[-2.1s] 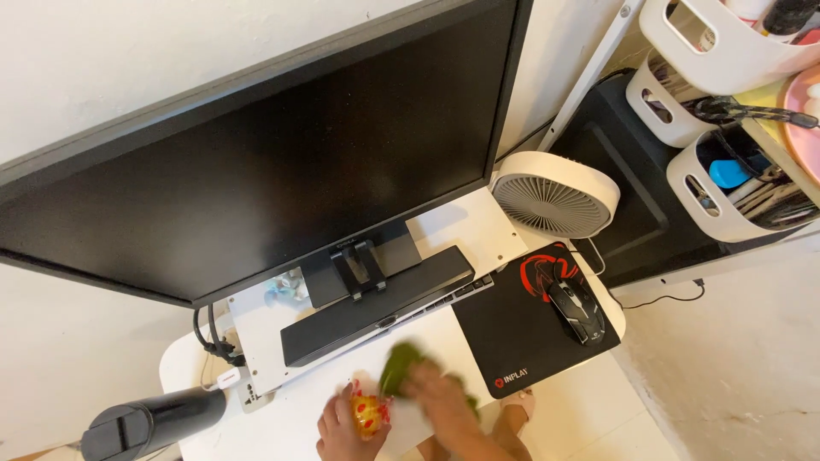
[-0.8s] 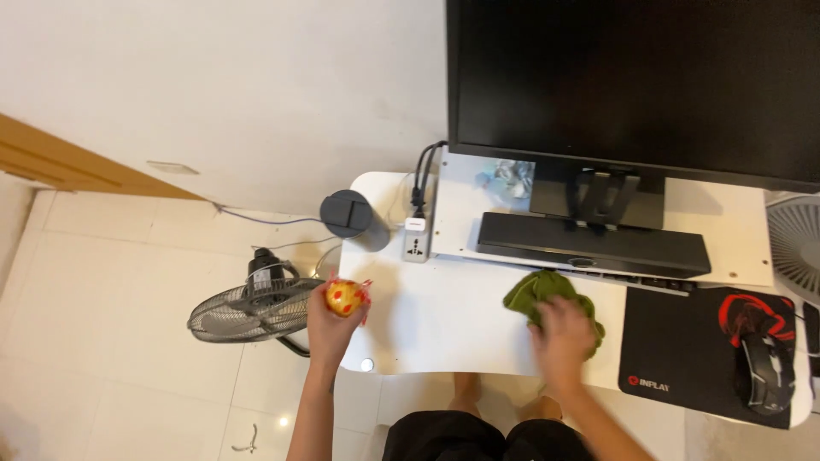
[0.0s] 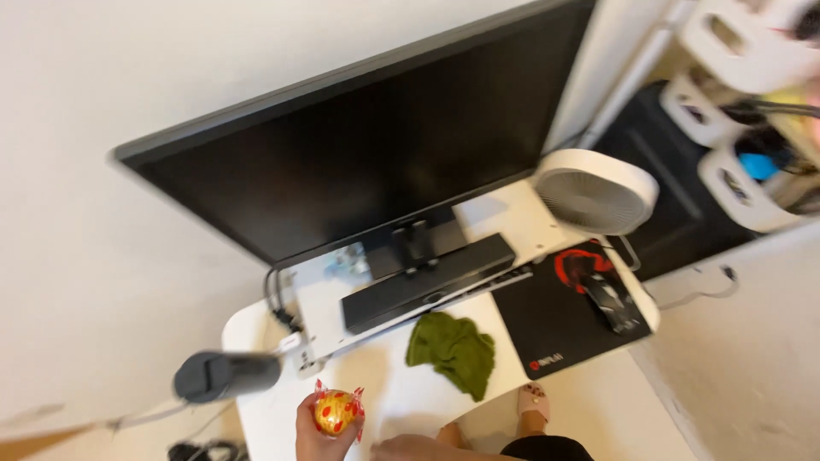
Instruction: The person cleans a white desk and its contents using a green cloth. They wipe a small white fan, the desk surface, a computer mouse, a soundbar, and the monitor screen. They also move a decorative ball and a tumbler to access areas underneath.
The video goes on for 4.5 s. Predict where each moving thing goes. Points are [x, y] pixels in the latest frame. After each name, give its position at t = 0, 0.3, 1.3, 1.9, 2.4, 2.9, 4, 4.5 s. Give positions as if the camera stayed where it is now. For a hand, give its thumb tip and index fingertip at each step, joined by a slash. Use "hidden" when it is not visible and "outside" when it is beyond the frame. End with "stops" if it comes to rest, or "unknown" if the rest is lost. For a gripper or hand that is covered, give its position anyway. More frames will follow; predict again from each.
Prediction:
green cloth: [452, 350] [452, 350] [452, 350] [452, 350] [455, 349] [438, 338] [316, 436] [349, 430]
yellow and red decorative ball: [336, 411] [414, 365] outside outside hidden hidden hidden hidden
left hand: [362, 421]/[323, 397] [438, 377]/[407, 339] outside unknown
right hand: outside/[385, 455] [497, 362]/[495, 352] outside [679, 305]/[664, 304] [460, 369]/[431, 350] [439, 369]/[432, 344] outside outside

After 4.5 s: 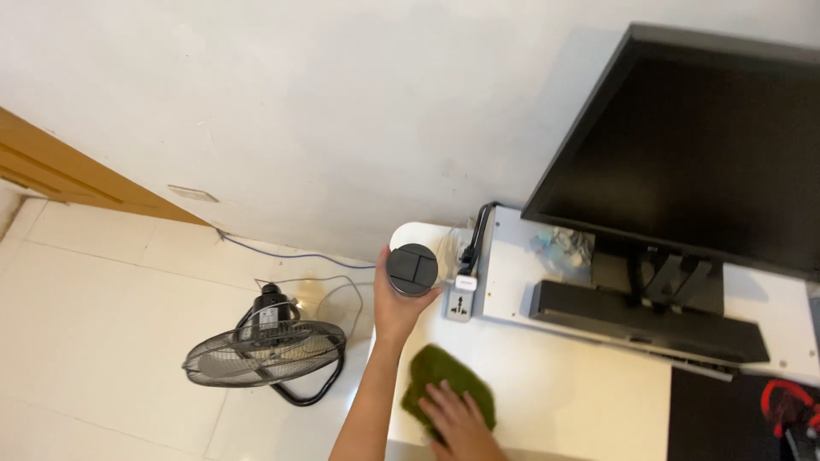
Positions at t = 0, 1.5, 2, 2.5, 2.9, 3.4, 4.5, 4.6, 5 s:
green cloth: [446, 385] [393, 321] [405, 220] [399, 289] [382, 217] [389, 299] [411, 353] [413, 352] [456, 270]
black tumbler: [413, 270] [323, 325] [342, 334] [366, 346] [358, 340] [359, 350] [366, 275] [379, 254] [396, 235]
left hand: [437, 291]/[389, 253] [302, 288]/[331, 289] unknown
right hand: [427, 443]/[418, 402] [382, 357]/[380, 324] [407, 232]/[415, 206] [394, 330]/[394, 294] [383, 239]/[376, 214] [384, 338]/[386, 297] [403, 374]/[409, 365] [419, 386]/[422, 363] [483, 306]/[500, 289]

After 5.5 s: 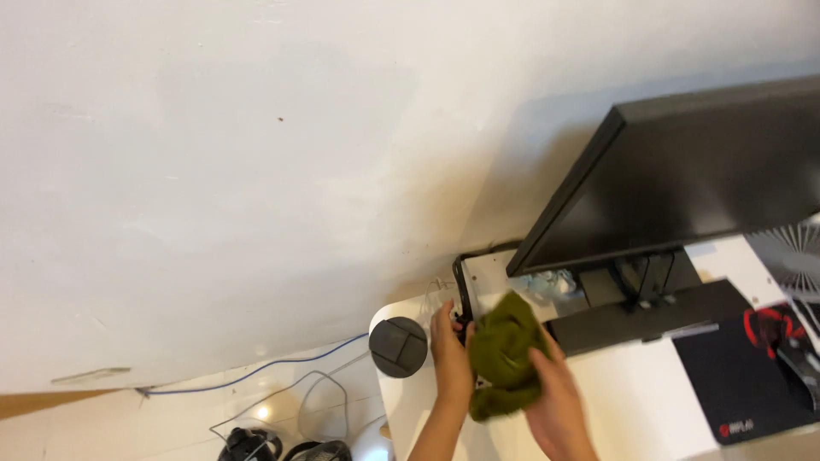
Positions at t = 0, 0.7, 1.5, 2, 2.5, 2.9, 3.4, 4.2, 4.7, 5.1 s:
green cloth: [505, 356] [470, 295] [461, 292] [499, 337] [567, 364] [557, 314] [524, 322] [517, 384] [507, 285] [502, 300]
pale blue satin scrunchie: [548, 286] [548, 286] [548, 286] [548, 286] [558, 286] [508, 312] [458, 354] [475, 360] [482, 349] [488, 339]
left hand: [454, 316]/[457, 301] [466, 330]/[475, 325] [470, 330]/[474, 316] [477, 318]/[486, 314] [548, 293]/[554, 264] [522, 352]/[507, 318] [463, 385]/[448, 375] [481, 399]/[469, 382] unknown
right hand: [536, 347]/[535, 321] [471, 255]/[482, 252] [465, 249]/[477, 251] [511, 340]/[511, 317] [571, 387]/[601, 356] [498, 327]/[538, 312] [508, 254]/[519, 260] [521, 363]/[512, 344] [506, 292]/[512, 273] [504, 335]/[494, 294]

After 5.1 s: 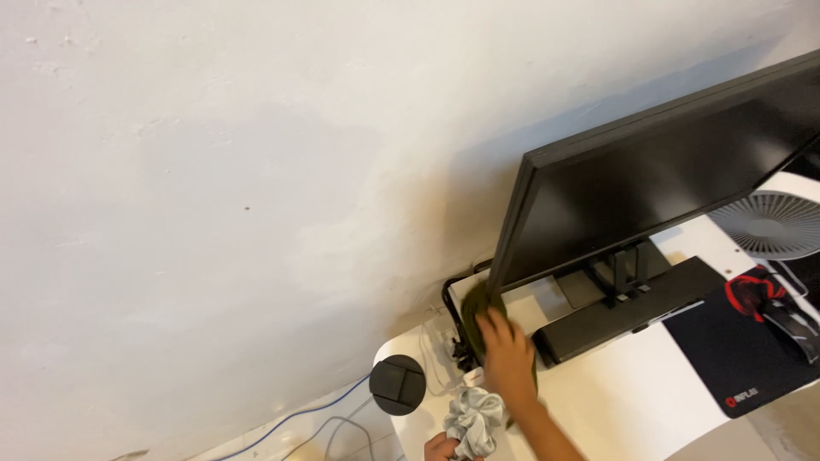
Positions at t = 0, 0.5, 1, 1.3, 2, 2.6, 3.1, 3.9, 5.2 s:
green cloth: [487, 320] [524, 385] [573, 447] [716, 392] [688, 326] [723, 312] outside [721, 273] [693, 268]
pale blue satin scrunchie: [480, 361] [484, 348] [526, 294] stops
black soundbar: [628, 311] [628, 311] [628, 311] [637, 315] [654, 331] [659, 324] [651, 310] stops
right hand: [496, 354]/[479, 315] [487, 326]/[499, 297] outside/[571, 450] [749, 386]/[713, 358] [687, 376]/[668, 333] [758, 330]/[711, 295] outside/[812, 223] [648, 238]/[631, 235] [723, 265]/[689, 243]

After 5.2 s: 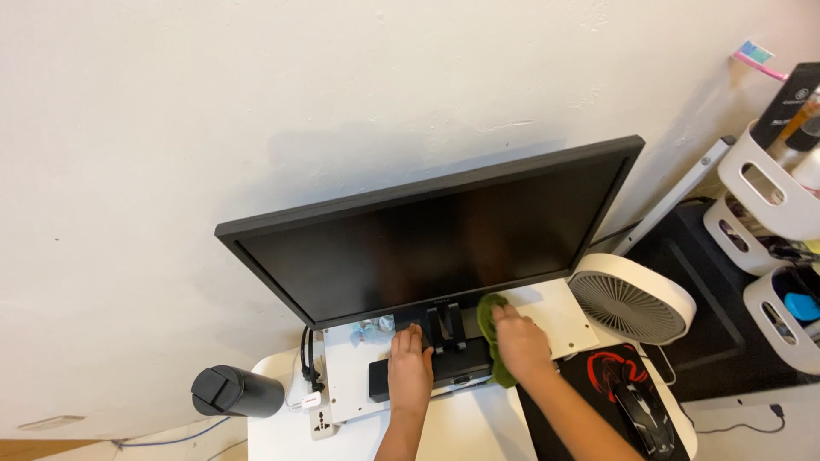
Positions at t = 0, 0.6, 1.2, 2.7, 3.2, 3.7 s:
green cloth: [495, 333] [415, 339] [397, 379] [551, 164] [239, 241] [408, 196]
left hand: [426, 349]/[418, 327] [396, 390]/[380, 342] [380, 400]/[377, 353] [216, 271]/[245, 247] [209, 275]/[223, 240] [231, 269]/[239, 243]
right hand: [517, 335]/[498, 309] [413, 384]/[399, 338] [377, 332]/[382, 323] [532, 176]/[559, 125] [189, 259]/[223, 237] [399, 184]/[419, 176]

